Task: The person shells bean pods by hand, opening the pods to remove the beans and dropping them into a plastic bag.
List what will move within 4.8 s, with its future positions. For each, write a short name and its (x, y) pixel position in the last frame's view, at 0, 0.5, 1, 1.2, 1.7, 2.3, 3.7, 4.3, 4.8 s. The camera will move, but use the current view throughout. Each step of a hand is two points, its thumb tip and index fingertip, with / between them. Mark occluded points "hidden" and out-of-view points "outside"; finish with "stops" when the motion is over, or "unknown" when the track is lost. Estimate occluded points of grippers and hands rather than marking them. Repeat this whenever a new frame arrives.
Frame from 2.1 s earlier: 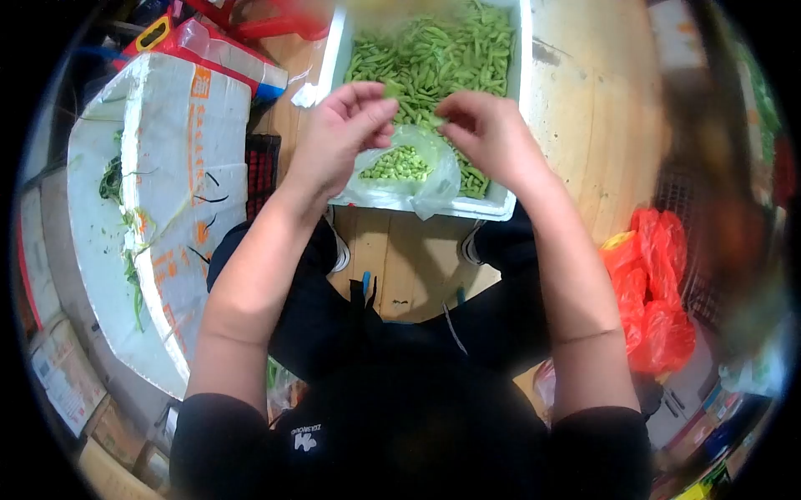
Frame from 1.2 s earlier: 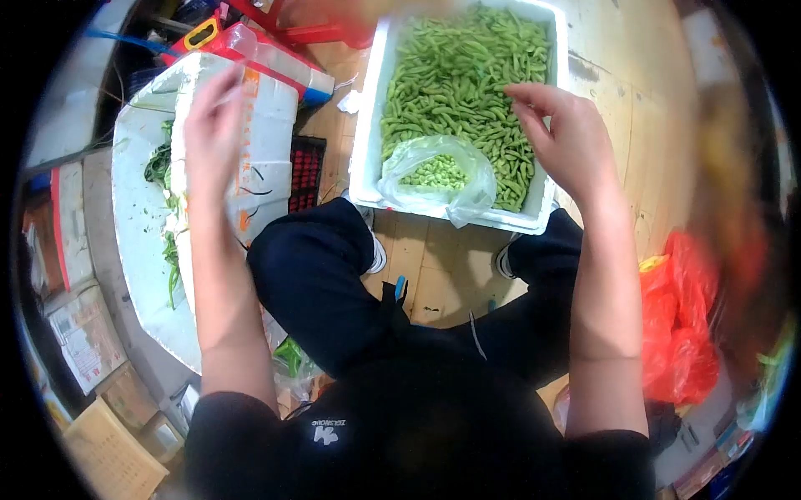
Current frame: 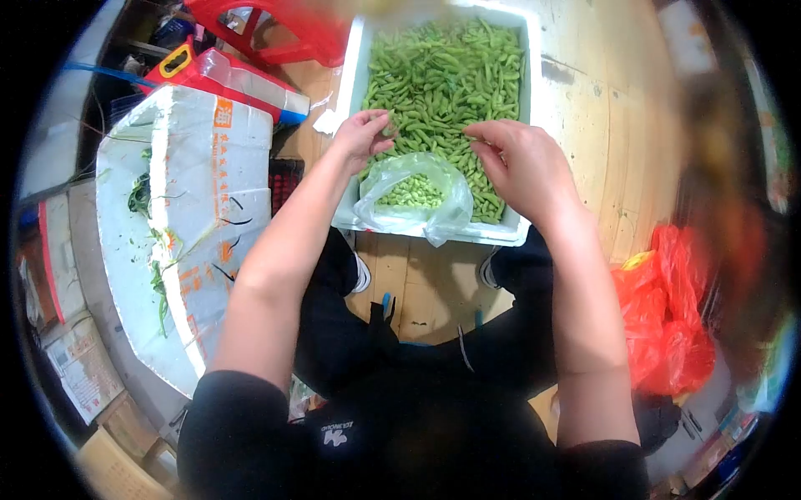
green bean pod: (387, 129) (401, 153) (400, 148) (395, 156) (409, 161) (398, 172) (395, 159) (383, 158) (385, 162)
left hand: (386, 116)/(389, 117) (379, 139)/(403, 128) (383, 154)/(396, 131) (395, 167)/(400, 144) (399, 163)/(409, 154) (401, 184)/(404, 172) (401, 160)/(404, 155) (394, 153)/(398, 161) (408, 165)/(408, 170)
right hand: (483, 145)/(477, 137) (405, 186)/(422, 151) (421, 162)/(418, 148) (422, 170)/(419, 158) (421, 169)/(421, 157) (422, 182)/(429, 175) (420, 164)/(422, 158) (415, 165)/(413, 157) (423, 175)/(422, 168)

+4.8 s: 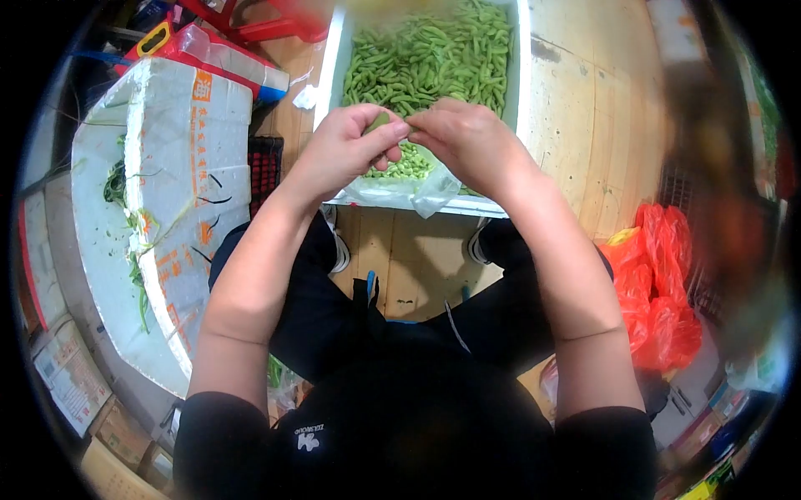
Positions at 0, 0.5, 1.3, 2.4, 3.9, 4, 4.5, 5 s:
green bean pod: (380, 122) (397, 136) (400, 134) (404, 112) (404, 116) (405, 114) (400, 113) (394, 116)
left hand: (406, 125)/(404, 132) (388, 131)/(396, 146) (383, 127)/(402, 133) (395, 125)/(406, 105) (400, 128)/(406, 117) (400, 125)/(405, 113) (390, 123)/(398, 109) (392, 124)/(393, 111)
right hand: (422, 136)/(420, 129) (425, 149)/(416, 141) (441, 94)/(409, 94) (426, 100)/(405, 94) (423, 116)/(417, 112) (425, 114)/(419, 110) (426, 110)/(418, 101) (415, 126)/(408, 110)

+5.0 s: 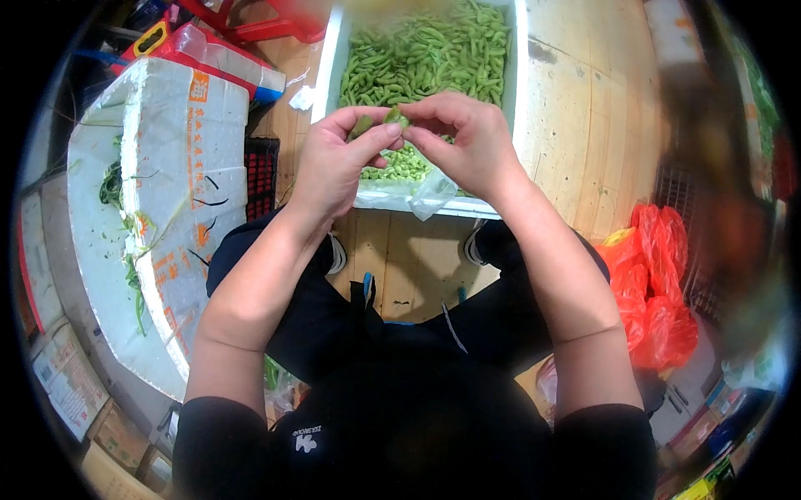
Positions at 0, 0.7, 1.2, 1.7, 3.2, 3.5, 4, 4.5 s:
green bean pod: (394, 119) (404, 120) (398, 121) (395, 122) (373, 118) (382, 119) stops
left hand: (392, 127)/(393, 114) (398, 128)/(402, 109) (390, 120)/(398, 109) (397, 123)/(400, 113) (372, 118)/(376, 115) (377, 121)/(381, 116) (385, 123)/(397, 111) (391, 127)/(402, 99)
right hand: (415, 129)/(409, 112) (418, 127)/(413, 109) (408, 129)/(406, 109) (414, 130)/(410, 113) (419, 134)/(411, 120) (408, 133)/(405, 118) (413, 112)/(403, 104) (405, 117)/(398, 97)

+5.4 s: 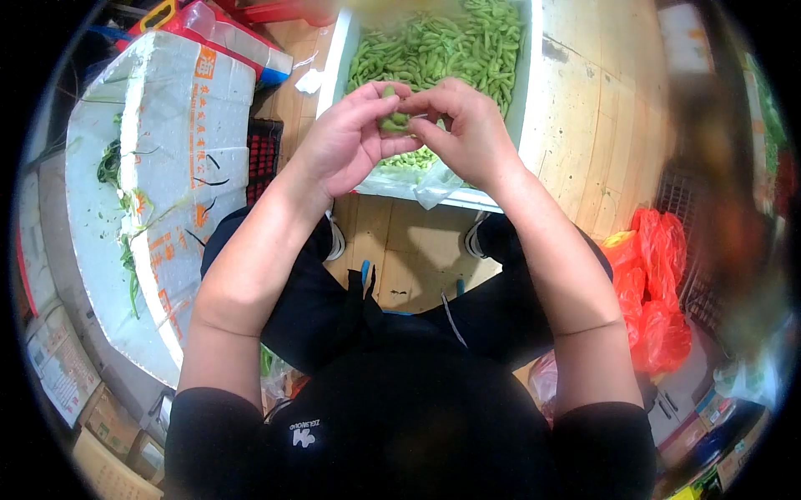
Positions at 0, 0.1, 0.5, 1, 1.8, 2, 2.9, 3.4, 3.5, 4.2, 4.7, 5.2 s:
green bean pod: (396, 117) (397, 119) (394, 106) (399, 109) (397, 94) (409, 95) (414, 106) stops
left hand: (391, 95)/(409, 90) (397, 99)/(410, 93) (387, 96)/(392, 90) (400, 103)/(404, 95) (385, 99)/(390, 76) (398, 106)/(403, 83) (411, 118)/(411, 105) (405, 108)/(417, 95) (403, 107)/(415, 95) (397, 107)/(410, 106) (402, 115)/(409, 114) (402, 115)/(409, 117)
right hand: (418, 124)/(410, 103) (419, 124)/(413, 105) (418, 119)/(419, 104) (428, 110)/(427, 107) (428, 100)/(420, 95) (425, 100)/(421, 90) (426, 111)/(424, 107) (439, 105)/(431, 100) (437, 104)/(429, 99) (419, 116)/(412, 92) (419, 115)/(414, 98) (417, 114)/(420, 101)

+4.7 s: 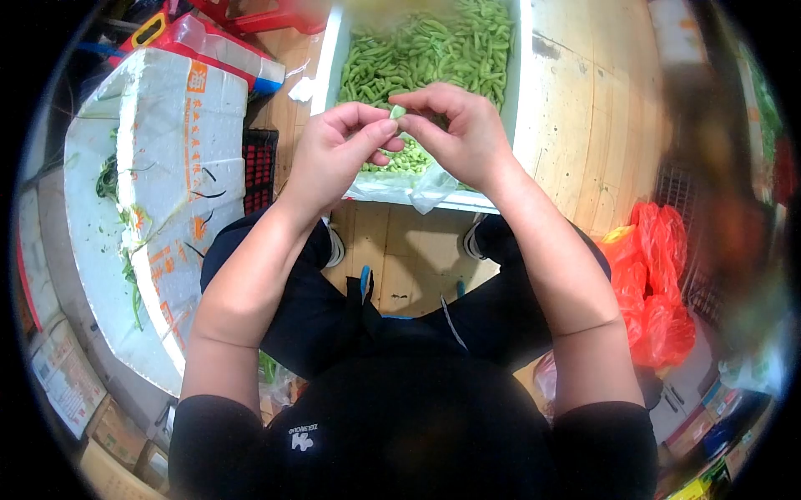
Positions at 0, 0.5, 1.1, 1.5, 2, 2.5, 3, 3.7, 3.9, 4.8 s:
green bean pod: (397, 114) (401, 113) (395, 112) (386, 109) (381, 134) (390, 102) (402, 102) (263, 54) hidden hidden
left hand: (389, 123)/(396, 122) (389, 123)/(396, 124) (380, 122)/(387, 121) (372, 116)/(377, 114) (380, 119)/(400, 98) (387, 114)/(381, 72) (396, 120)/(399, 95) (350, 100)/(360, 84) (252, 124)/(280, 90) (390, 112)/(391, 93)
right hand: (405, 123)/(401, 105) (404, 122)/(407, 108) (415, 103)/(409, 97) (409, 140)/(394, 117) (466, 71)/(453, 82) (411, 106)/(403, 98) (423, 95)/(421, 91) (249, 11)/(245, 14) (47, 213)/(56, 189) (408, 114)/(405, 92)

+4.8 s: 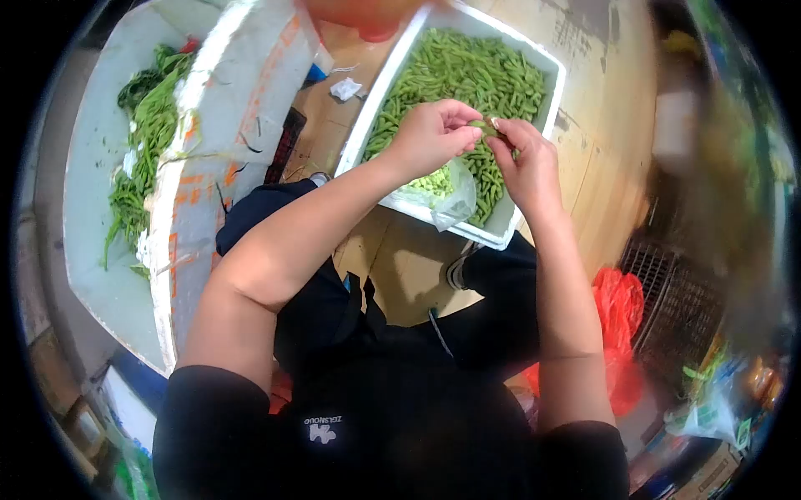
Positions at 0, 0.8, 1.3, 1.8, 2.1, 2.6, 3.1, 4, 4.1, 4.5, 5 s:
green bean pod: (488, 129) (491, 148) (492, 137) (545, 121) (513, 120) (495, 125) (492, 133) (489, 141) (489, 141) (492, 148) (493, 147)
left hand: (481, 135)/(479, 121) (484, 148)/(484, 150) (480, 122)/(489, 134) (484, 136)/(491, 139) (489, 127)/(498, 119) (490, 138)/(495, 124) (486, 143)/(490, 137) (484, 149)/(486, 139) (483, 148)/(483, 141) (485, 157)/(486, 147) (485, 155)/(488, 145)
right hand: (493, 142)/(496, 125) (502, 160)/(504, 151) (508, 146)/(510, 132) (554, 128)/(543, 113) (522, 129)/(511, 122) (500, 135)/(502, 121) (498, 141)/(498, 135) (502, 146)/(501, 142) (502, 147)/(502, 143) (502, 152)/(509, 152) (503, 147)/(504, 142)

